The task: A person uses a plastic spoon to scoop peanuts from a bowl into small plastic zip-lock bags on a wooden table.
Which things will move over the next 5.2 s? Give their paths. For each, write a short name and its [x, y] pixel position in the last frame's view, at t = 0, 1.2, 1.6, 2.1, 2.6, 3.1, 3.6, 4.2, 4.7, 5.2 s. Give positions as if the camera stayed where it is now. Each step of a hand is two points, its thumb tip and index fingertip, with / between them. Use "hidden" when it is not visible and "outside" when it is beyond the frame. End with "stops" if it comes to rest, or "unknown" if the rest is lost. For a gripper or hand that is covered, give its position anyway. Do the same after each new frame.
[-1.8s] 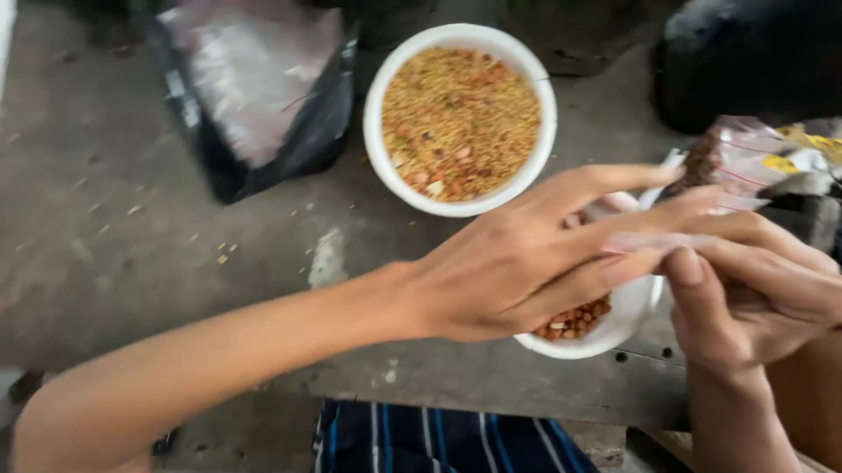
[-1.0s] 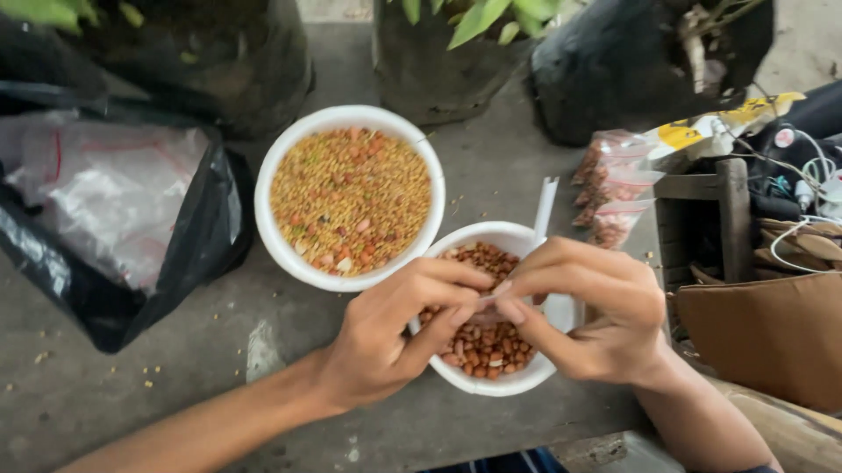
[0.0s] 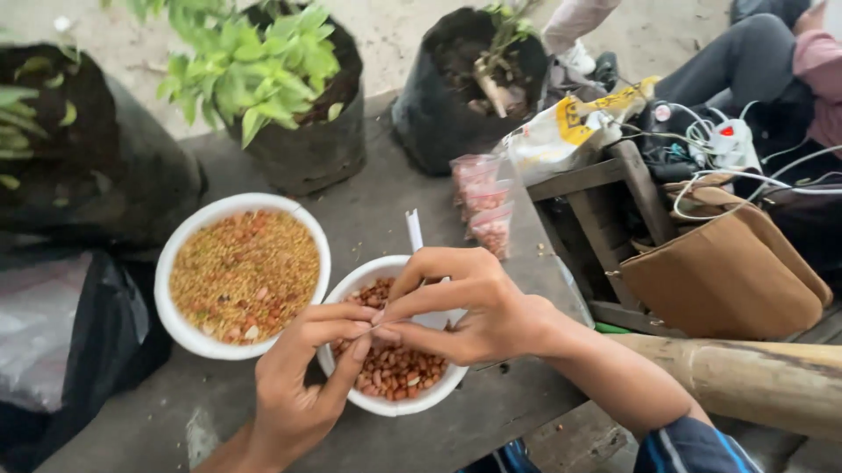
small zip-lock bag of peanuts: [378, 331] [388, 303] [403, 321] [393, 319] [383, 329] [381, 330] [379, 310] [381, 302] [386, 315] [389, 315]
left hand: [360, 341]/[364, 333] outside [370, 330]/[358, 285] [369, 323]/[372, 314] [366, 336]/[372, 326] [363, 336]/[368, 321] [370, 338]/[345, 323] [382, 339]/[372, 304] [361, 330]/[375, 312] [368, 329]/[369, 318]
right hand: [383, 333]/[377, 322] [401, 288]/[407, 293] [405, 300]/[403, 299] [396, 315]/[388, 305] [390, 327]/[387, 313] [388, 321]/[389, 310] [400, 296]/[408, 292] [385, 326]/[385, 315] [387, 321]/[378, 276] [386, 319]/[386, 310]

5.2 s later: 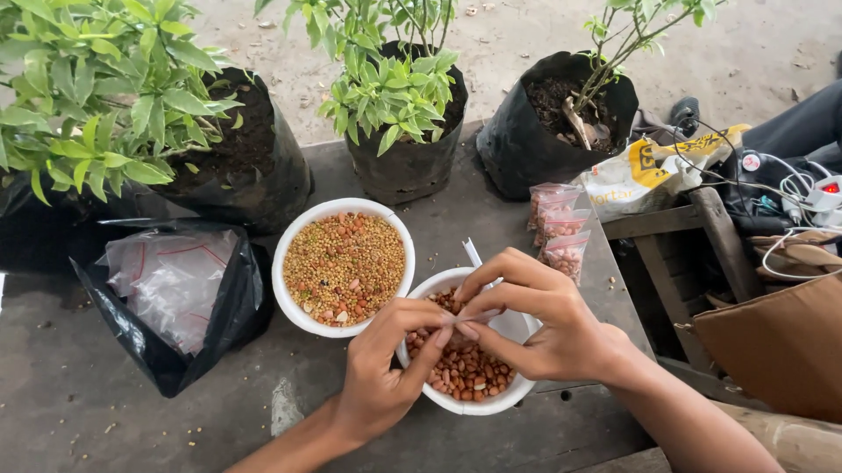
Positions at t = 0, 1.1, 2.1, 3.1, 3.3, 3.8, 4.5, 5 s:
small zip-lock bag of peanuts: [466, 323] [450, 330] [465, 327] [458, 311] [454, 313] [458, 337] [461, 324] [465, 309]
left hand: [445, 333]/[446, 324] [454, 344]/[449, 321] [440, 338]/[445, 325] [455, 344]/[449, 311] [455, 343]/[451, 310] [443, 335]/[446, 322] [479, 355]/[470, 309] [471, 344]/[470, 317]
right hand: [465, 325]/[465, 317] [466, 326]/[466, 316] [467, 330]/[462, 323] [462, 339]/[460, 325] [470, 334]/[452, 319] [464, 325]/[467, 317] [487, 303]/[487, 299] [488, 286]/[489, 291]

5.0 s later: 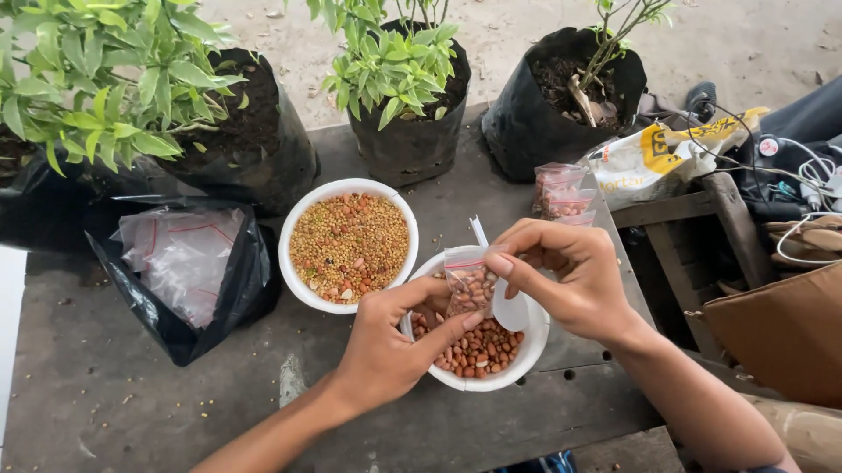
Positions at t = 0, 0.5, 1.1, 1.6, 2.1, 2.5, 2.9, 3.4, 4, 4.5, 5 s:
small zip-lock bag of peanuts: [470, 285] [466, 296] [474, 291] [471, 291] [466, 283] [464, 283] [468, 286] [662, 238] [593, 254] [582, 254] [582, 254]
left hand: [475, 319]/[474, 294] [487, 327]/[458, 338] [449, 287]/[459, 276] [456, 297]/[457, 295] [446, 291]/[445, 287] [474, 311]/[460, 269] [452, 297]/[461, 277] [502, 360]/[502, 320] [500, 384]/[496, 333] [481, 396]/[480, 328] [336, 363]/[324, 344]
right hand: [492, 262]/[493, 268] [490, 271]/[493, 281] [496, 270]/[498, 278] [471, 296]/[471, 283] [485, 278]/[488, 271] [476, 290]/[475, 286] [476, 288]/[476, 258] [682, 222]/[669, 223] [598, 256]/[596, 251] [671, 216]/[652, 197] [360, 282]/[341, 261]

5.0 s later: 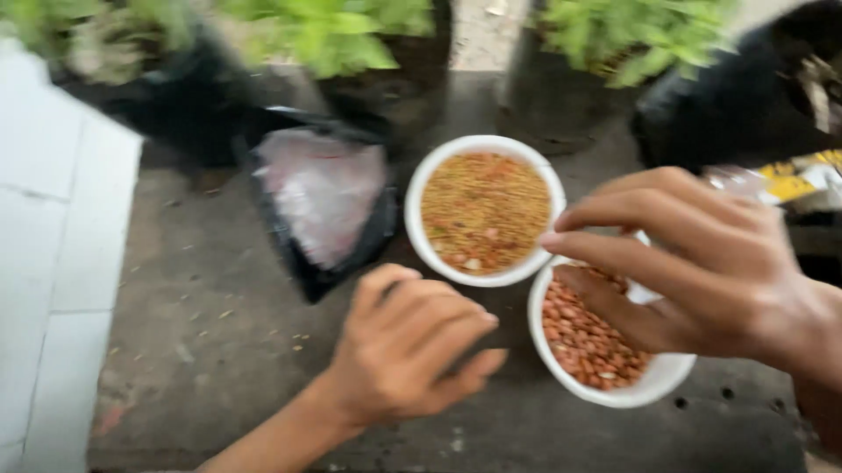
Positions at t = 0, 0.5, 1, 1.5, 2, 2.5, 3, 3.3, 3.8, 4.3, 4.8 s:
small clear zip-lock bag: hidden hidden [301, 181] [489, 275] [660, 293] [647, 342] [632, 342] [632, 341] [632, 341] [643, 345] [639, 348]
left hand: [501, 349]/[487, 324] [435, 281]/[405, 307] [427, 269]/[403, 302] [487, 414]/[522, 315] [662, 308]/[679, 287] [661, 358]/[659, 324] [639, 338]/[644, 321] [630, 335]/[622, 334] [635, 334]/[626, 333] [636, 341]/[629, 331] [623, 332]/[645, 286]
right hand: [570, 274]/[550, 243] [351, 207]/[373, 197] [325, 191]/[332, 190] [577, 314]/[563, 307] [754, 363]/[759, 284] [680, 339]/[671, 325] [662, 337]/[657, 327] [701, 331]/[663, 303] [679, 324]/[665, 311] [703, 360]/[670, 345] [694, 355]/[669, 354]

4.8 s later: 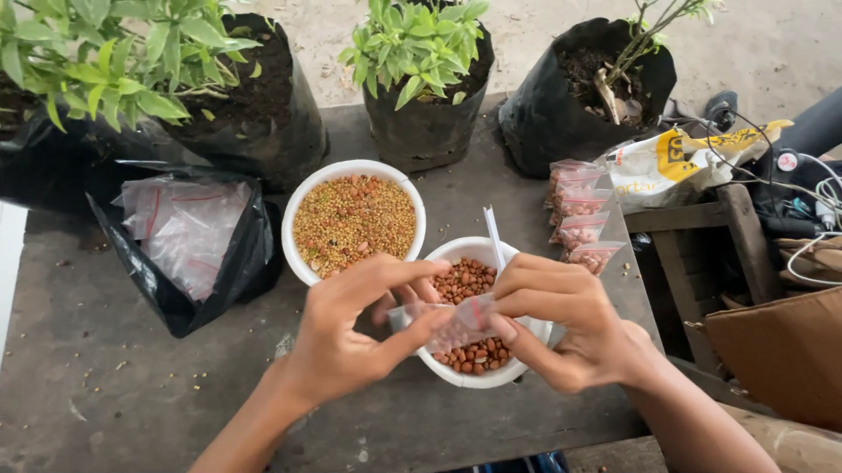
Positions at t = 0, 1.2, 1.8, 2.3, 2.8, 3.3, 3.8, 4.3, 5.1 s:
small clear zip-lock bag: [454, 323] [461, 316] [465, 323] [467, 294] [454, 312] [458, 330] [446, 319] [441, 329] [407, 331]
white plastic spoon: [500, 258] [500, 258] [500, 258] [500, 258] [500, 258] [500, 258] [502, 282] [495, 269] [496, 273]
left hand: [441, 312]/[445, 268] [473, 320]/[465, 289] [483, 331]/[462, 295] [440, 312]/[429, 242] [477, 329]/[453, 287] [480, 346]/[457, 306] [474, 338]/[439, 293] [466, 348]/[435, 302] [430, 353]/[402, 300]
right hand: [495, 320]/[488, 324] [477, 326]/[467, 307] [480, 318]/[465, 307] [509, 290]/[501, 280] [475, 315]/[468, 296] [505, 237]/[508, 209] [483, 248]/[488, 238] [490, 220]/[491, 217] [502, 215]/[511, 222]

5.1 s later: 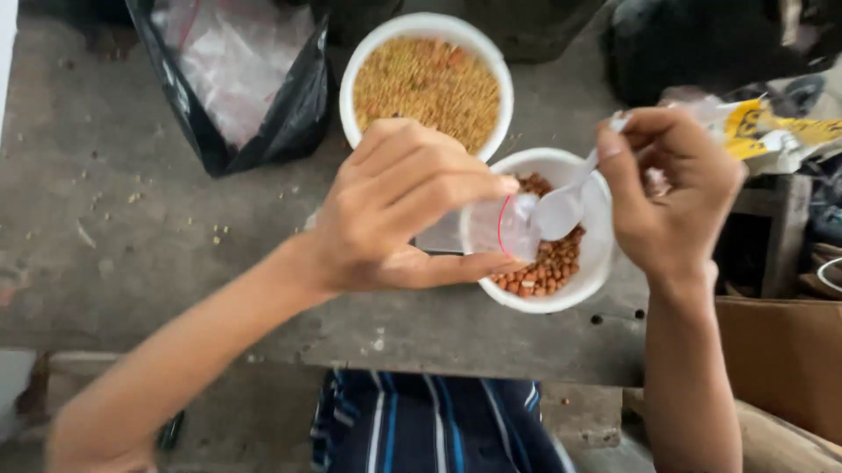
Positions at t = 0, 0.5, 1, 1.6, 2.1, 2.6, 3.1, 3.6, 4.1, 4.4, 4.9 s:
small clear zip-lock bag: [500, 226] [592, 291] [480, 269] [499, 233] [483, 224] [480, 219] [496, 224] [493, 230] [490, 233] [488, 223] [489, 223]
white plastic spoon: [575, 194] [594, 144] [579, 132] [565, 141] [600, 143] [584, 204] [618, 117] [578, 126] [566, 147] [587, 149] [609, 142]
left hand: [521, 256]/[505, 188] [628, 312]/[597, 257] [514, 295]/[487, 238] [515, 249]/[498, 211] [518, 239]/[488, 198] [519, 231]/[493, 193] [515, 237]/[497, 202] [512, 243]/[496, 206] [512, 252]/[491, 210] [515, 244]/[486, 201] [516, 244]/[488, 198]
right hand: [611, 127]/[617, 138] [656, 109]/[664, 116] [631, 122]/[641, 128] [590, 134]/[596, 142] [656, 112]/[654, 125] [614, 259]/[628, 246] [688, 130]/[688, 127] [613, 150]/[614, 147] [583, 144]/[595, 145] [615, 129]/[620, 136] [661, 121]/[660, 140]

